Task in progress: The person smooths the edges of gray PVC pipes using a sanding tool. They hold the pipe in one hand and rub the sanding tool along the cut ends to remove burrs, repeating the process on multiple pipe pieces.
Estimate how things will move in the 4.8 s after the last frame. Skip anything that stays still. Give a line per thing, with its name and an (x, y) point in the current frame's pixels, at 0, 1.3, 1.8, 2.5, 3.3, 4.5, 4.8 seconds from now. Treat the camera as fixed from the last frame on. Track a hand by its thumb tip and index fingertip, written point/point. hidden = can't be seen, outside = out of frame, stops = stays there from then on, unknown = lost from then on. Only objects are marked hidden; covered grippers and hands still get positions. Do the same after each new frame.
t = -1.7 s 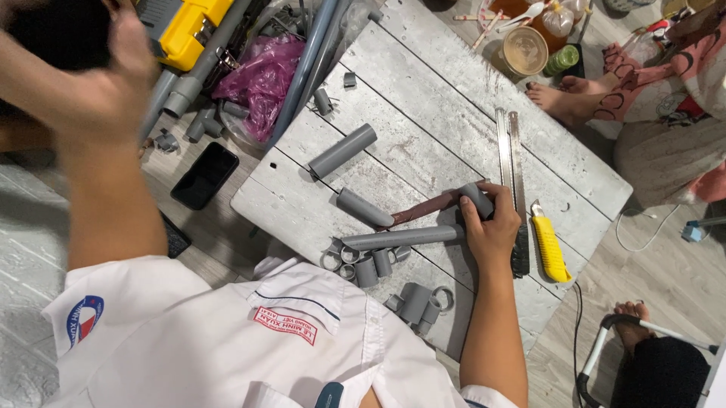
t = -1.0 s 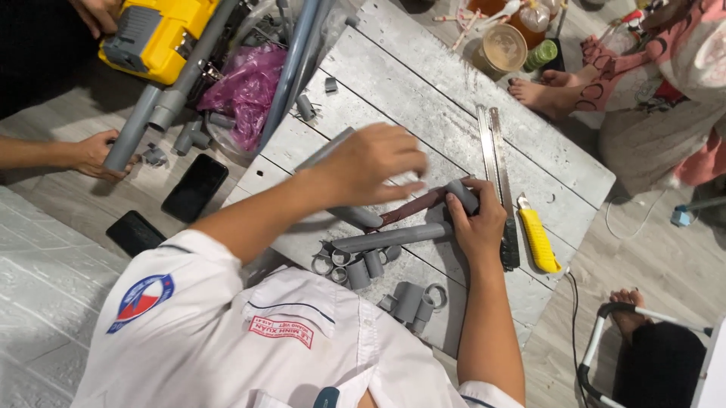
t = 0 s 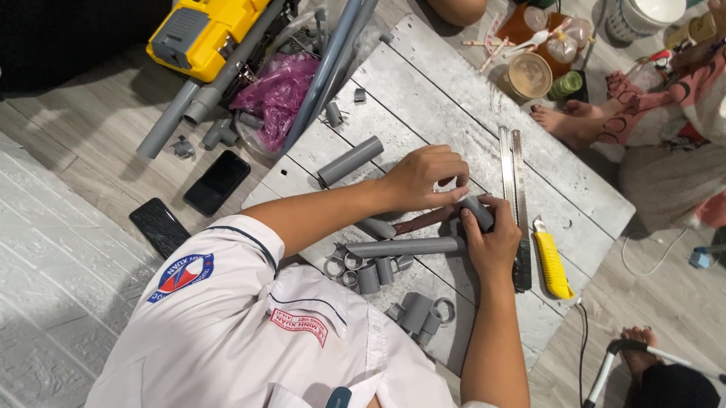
reddish-brown sanding stick: (427, 220) (469, 191) (463, 201) stops
left hand: (470, 188)/(461, 185) (455, 203)/(466, 189) (455, 211)/(472, 197) (452, 212)/(472, 198) (450, 213)/(470, 200) (453, 215)/(477, 192) (452, 216)/(476, 189)

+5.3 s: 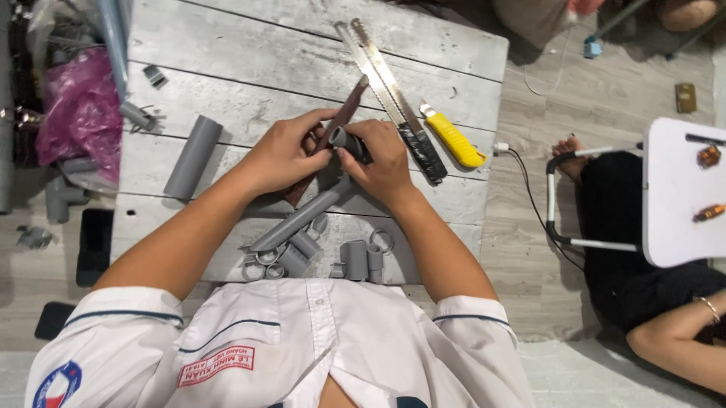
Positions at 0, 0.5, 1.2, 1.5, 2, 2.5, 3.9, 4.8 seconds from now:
short gray PVC pipe piece: (351, 144) (359, 144) (359, 140) (355, 143) (359, 135) (354, 141) (358, 139) (365, 132)

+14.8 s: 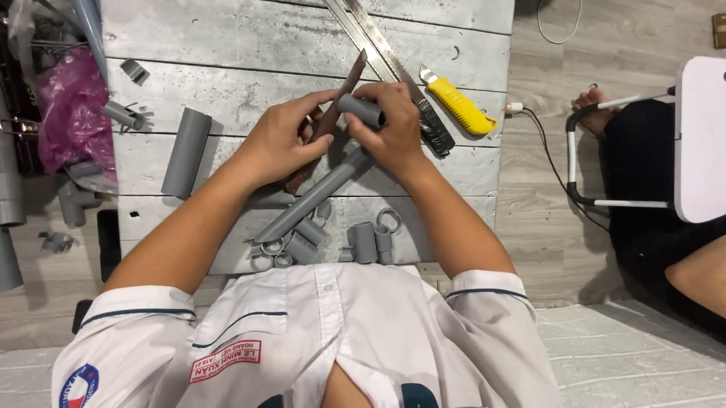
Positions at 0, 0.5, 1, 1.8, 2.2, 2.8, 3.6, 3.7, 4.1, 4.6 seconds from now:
short gray PVC pipe piece: (361, 110) (356, 116) (349, 121) (353, 119) (360, 114) (368, 108) (357, 115) (358, 112) (347, 127) (350, 121)
right hand: (346, 114)/(357, 96) (340, 118)/(352, 100) (336, 123)/(346, 105) (337, 121)/(348, 104) (342, 119)/(351, 99) (345, 115)/(355, 95) (339, 120)/(349, 101) (336, 121)/(346, 101) stops

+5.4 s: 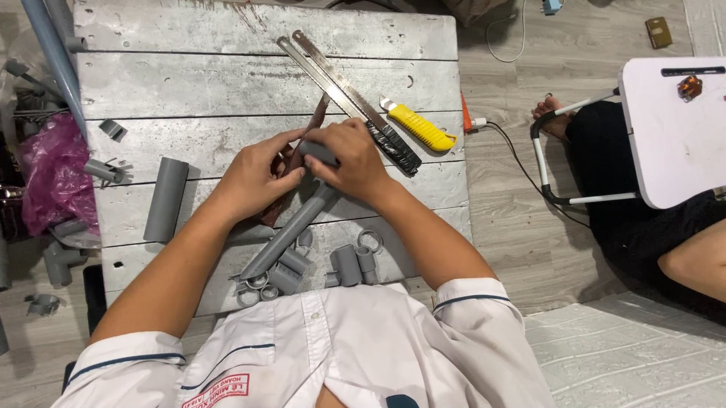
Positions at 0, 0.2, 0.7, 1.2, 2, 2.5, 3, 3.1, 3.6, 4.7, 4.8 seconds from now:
short gray PVC pipe piece: (319, 153) (326, 144) (327, 144) (320, 154) (321, 152) (330, 138) (319, 157) (326, 144) stops

